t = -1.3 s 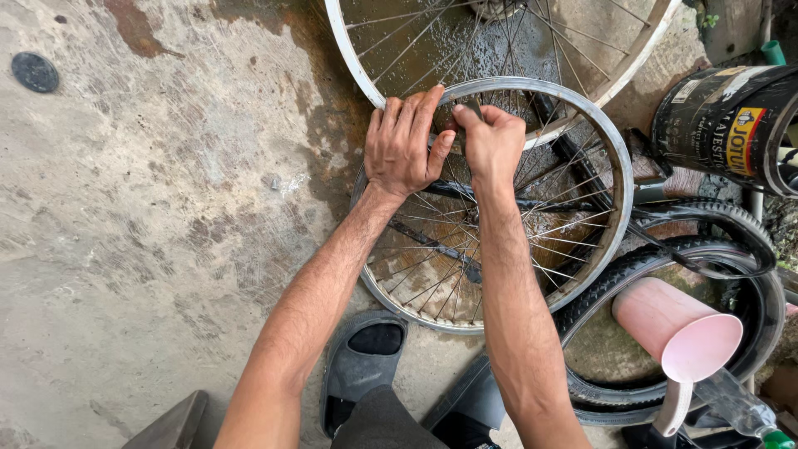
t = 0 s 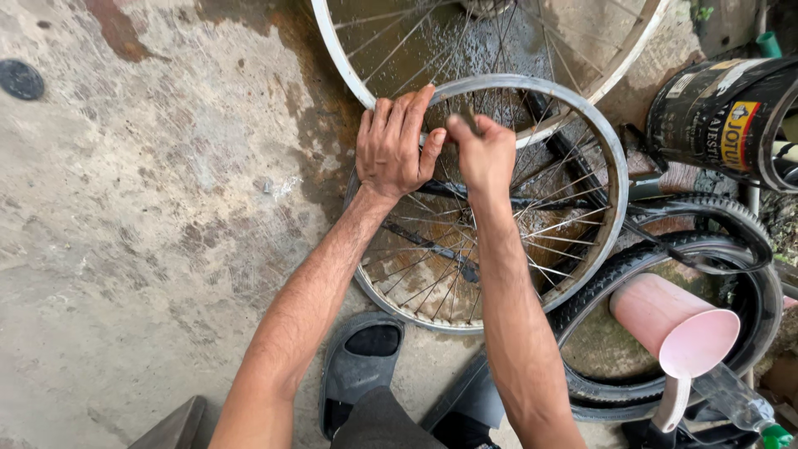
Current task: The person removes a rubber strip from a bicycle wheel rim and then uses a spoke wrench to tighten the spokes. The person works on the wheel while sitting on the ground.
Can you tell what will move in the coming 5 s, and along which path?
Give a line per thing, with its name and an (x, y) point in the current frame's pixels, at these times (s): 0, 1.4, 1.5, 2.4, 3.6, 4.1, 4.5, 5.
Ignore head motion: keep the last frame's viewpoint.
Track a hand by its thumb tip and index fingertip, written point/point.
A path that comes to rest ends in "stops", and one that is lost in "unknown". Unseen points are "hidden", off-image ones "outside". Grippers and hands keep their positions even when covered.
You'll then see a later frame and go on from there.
small dark piece of sandpaper: (461, 122) (456, 117) (457, 106) (461, 129) (459, 127) (521, 180) (506, 156) (506, 190)
left hand: (441, 131)/(424, 85) (437, 125)/(425, 83) (437, 123)/(423, 83) (433, 125)/(425, 85) (430, 122)/(422, 82) (448, 129)/(438, 90) (489, 218)/(468, 165) (497, 238)/(462, 183)
right hand: (454, 118)/(451, 124) (457, 117)/(451, 107) (457, 113)/(449, 108) (462, 122)/(451, 120) (446, 110)/(459, 119) (503, 168)/(509, 167) (499, 150)/(508, 145) (503, 183)/(511, 181)

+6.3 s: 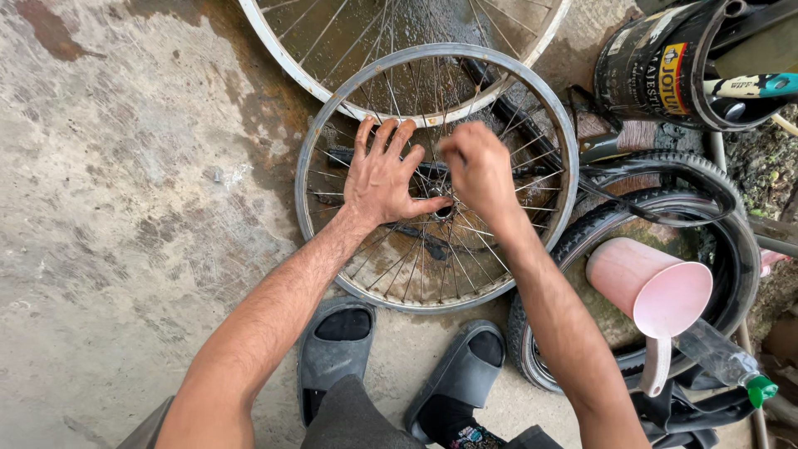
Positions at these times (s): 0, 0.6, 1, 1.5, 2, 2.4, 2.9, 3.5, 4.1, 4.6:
small dark piece of sandpaper: (446, 153) (443, 157) (432, 116) (427, 92) (428, 100) (430, 107) (432, 117) (434, 107) (431, 76) (428, 74)
left hand: (447, 205)/(412, 155) (448, 206)/(414, 153) (447, 207)/(414, 154) (443, 205)/(412, 152) (443, 206)/(413, 148) (443, 209)/(413, 152) (443, 205)/(416, 132) stops
right hand: (446, 146)/(446, 148) (448, 153)/(446, 157) (440, 115)/(438, 119) (443, 107)/(436, 100) (438, 93)/(436, 86) (438, 85)/(439, 91) (432, 114)/(444, 120) (431, 101)/(447, 109) (429, 79)/(445, 86) (433, 71)/(439, 81)

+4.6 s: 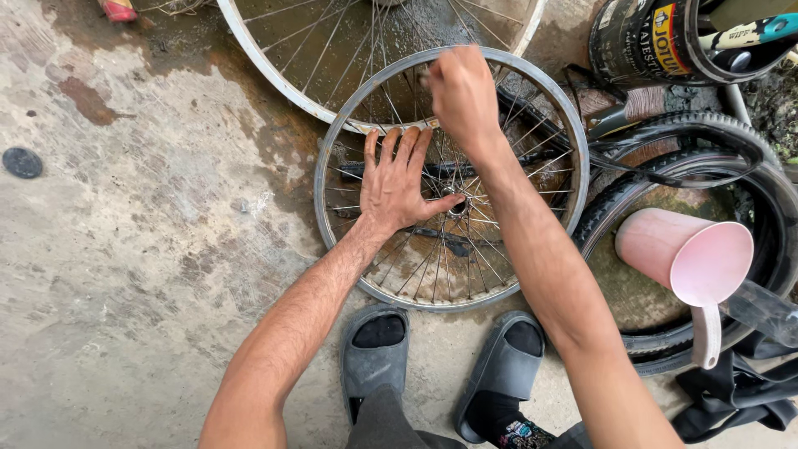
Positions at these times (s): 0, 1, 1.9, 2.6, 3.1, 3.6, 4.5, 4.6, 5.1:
small silver spoked bicycle wheel: (451, 178) (527, 224) (595, 228) (537, 216) (494, 187) (494, 170) (491, 167) stops
small dark piece of sandpaper: (426, 80) (774, 259) hidden (767, 258) (545, 160) (501, 129) (500, 140) (506, 127) (505, 148)
left hand: (461, 199)/(422, 131) (654, 255)/(659, 228) (705, 264)/(709, 235) (519, 201)/(503, 181) (494, 164)/(481, 165) stops
right hand: (431, 77)/(438, 84) (778, 274)/(756, 253) (640, 225)/(634, 223) (753, 268)/(750, 250) (538, 169)/(540, 153) (495, 134)/(494, 124) (498, 132)/(495, 129) (499, 133)/(498, 129) (498, 137)/(499, 140)

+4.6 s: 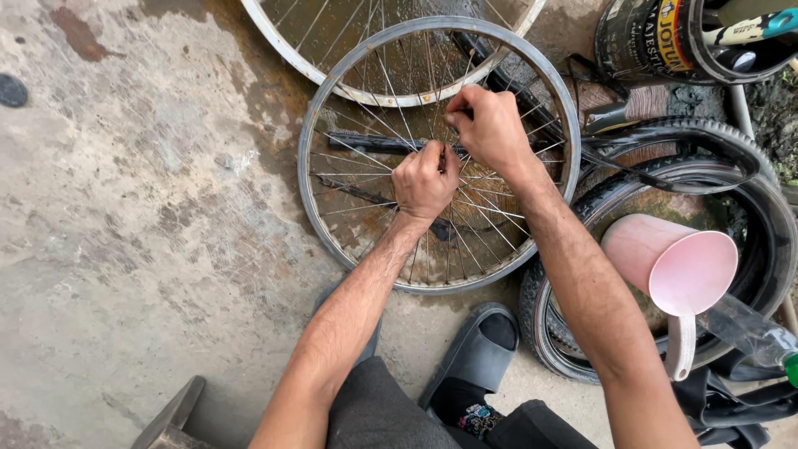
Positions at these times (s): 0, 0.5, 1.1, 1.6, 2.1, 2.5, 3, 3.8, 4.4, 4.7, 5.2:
small dark piece of sandpaper: (461, 115) (459, 137) (460, 144) (460, 144) (462, 121) (452, 139) (449, 131) (463, 102) (445, 130) (445, 133) (443, 137)
right hand: (453, 121)/(452, 116) (453, 125)/(453, 128) (449, 132)/(450, 135) (456, 142)/(460, 143) (461, 123)/(471, 115) (456, 129)/(465, 122) (455, 126)/(467, 124) (459, 105)/(464, 92) (453, 121)/(449, 122) stops

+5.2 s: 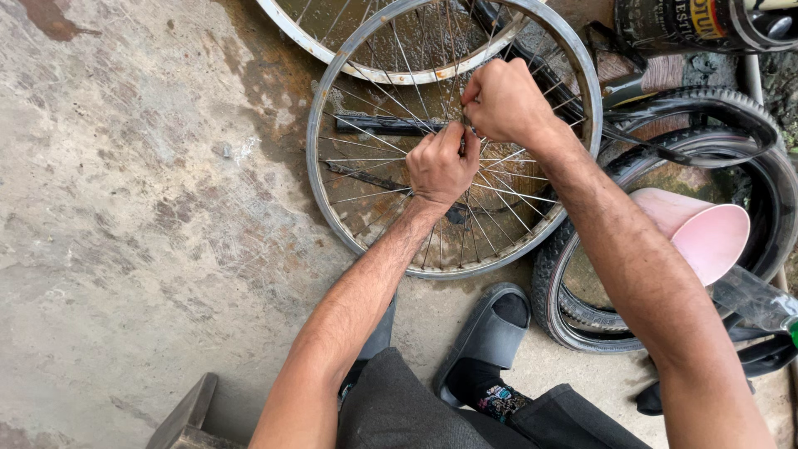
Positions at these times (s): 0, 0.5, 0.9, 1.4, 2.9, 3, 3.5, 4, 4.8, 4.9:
small dark piece of sandpaper: (468, 121) (473, 98) (472, 109) (481, 97) (466, 92) (462, 81) (468, 93) (505, 52) (480, 95) hidden
left hand: (474, 131)/(464, 138) (471, 130)/(462, 136) (474, 127)/(460, 137) (472, 127)/(464, 135) (484, 125)/(471, 127) (482, 125)/(472, 131) (481, 124)/(471, 124) (480, 124)/(472, 130) (489, 119)/(479, 120) (488, 119)/(478, 123)
right hand: (482, 101)/(470, 100) (479, 98)/(473, 94) (474, 101)/(473, 96) (489, 101)/(484, 92) (478, 93)/(482, 99) (478, 84)/(484, 88) (485, 89)/(484, 93) (517, 55)/(525, 59) (491, 101)/(484, 107) (488, 92)/(487, 103)

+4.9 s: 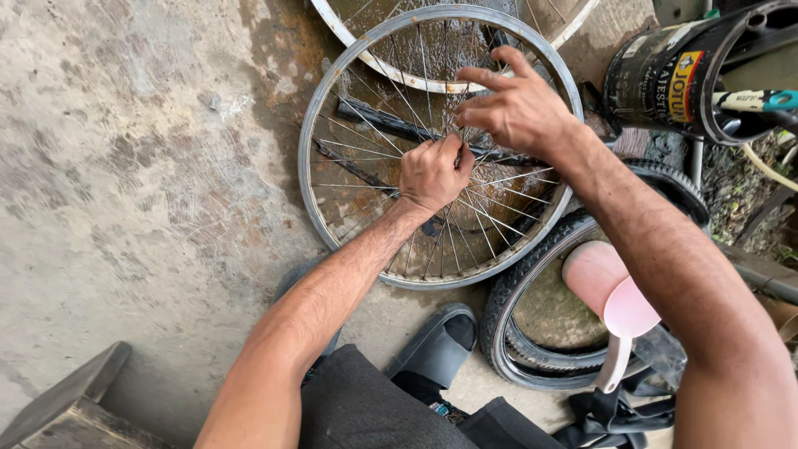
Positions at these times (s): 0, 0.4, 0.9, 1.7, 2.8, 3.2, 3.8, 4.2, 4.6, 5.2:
small dark piece of sandpaper: hidden hidden hidden (488, 105) (472, 132) (463, 122) (480, 128) (482, 129) hidden hidden
right hand: (473, 120)/(470, 130) (484, 118)/(466, 133) (486, 108)/(465, 125) (498, 99)/(498, 89) (476, 115)/(471, 119) (472, 113)/(467, 119) (494, 114)/(488, 125) (480, 126)/(478, 123) (484, 122)/(473, 125) (486, 112)/(469, 120)

